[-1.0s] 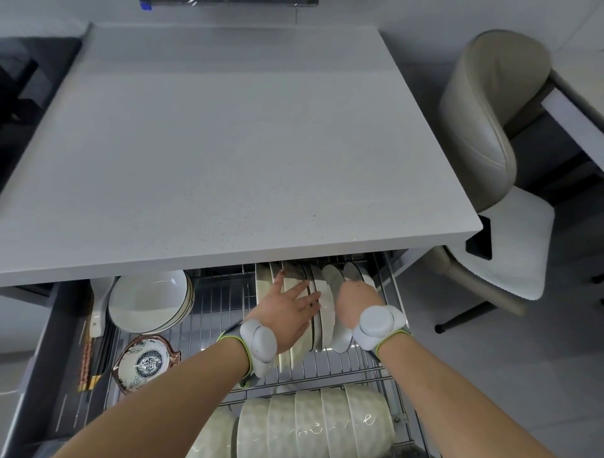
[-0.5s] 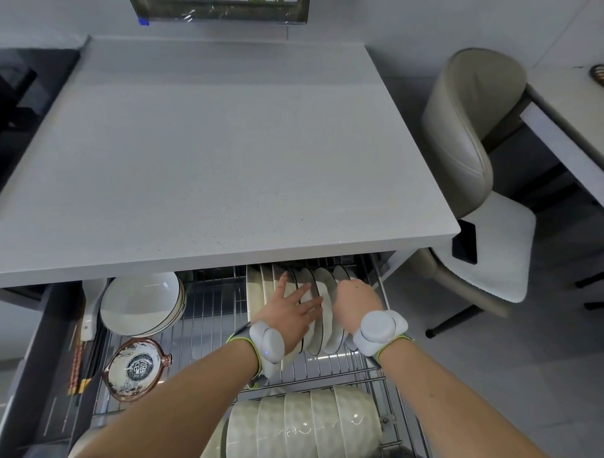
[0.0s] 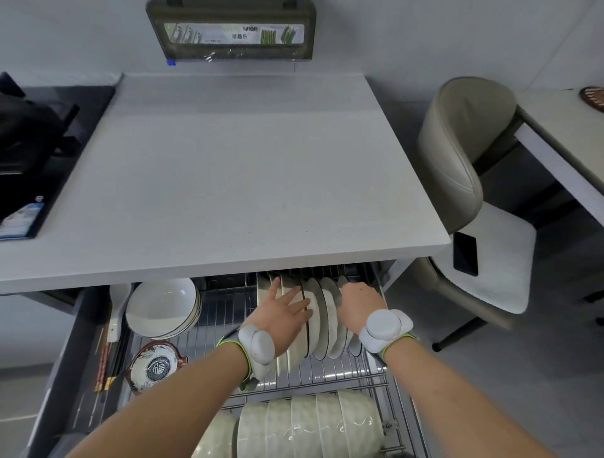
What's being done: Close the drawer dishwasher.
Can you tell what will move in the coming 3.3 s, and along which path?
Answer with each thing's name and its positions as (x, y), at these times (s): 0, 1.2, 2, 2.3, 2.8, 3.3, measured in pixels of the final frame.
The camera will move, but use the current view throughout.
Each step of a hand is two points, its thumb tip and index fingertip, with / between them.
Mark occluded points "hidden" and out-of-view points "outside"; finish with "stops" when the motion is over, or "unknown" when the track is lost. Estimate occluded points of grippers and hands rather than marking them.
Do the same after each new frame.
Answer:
small white plate: (350, 312) (357, 279) (357, 279) hidden hidden hidden
dishwasher drawer with wire racks: (231, 368) (231, 368) (239, 346) (241, 328) (241, 299) (244, 296)
left hand: (297, 322)/(311, 303) outside (188, 446)/(212, 441) (173, 381)/(196, 379) (173, 307)/(185, 313) (183, 289)/(197, 283)
right hand: (348, 303)/(349, 311) outside (272, 433)/(268, 422) (272, 372)/(265, 373) (264, 292)/(261, 292) (264, 274)/(256, 263)

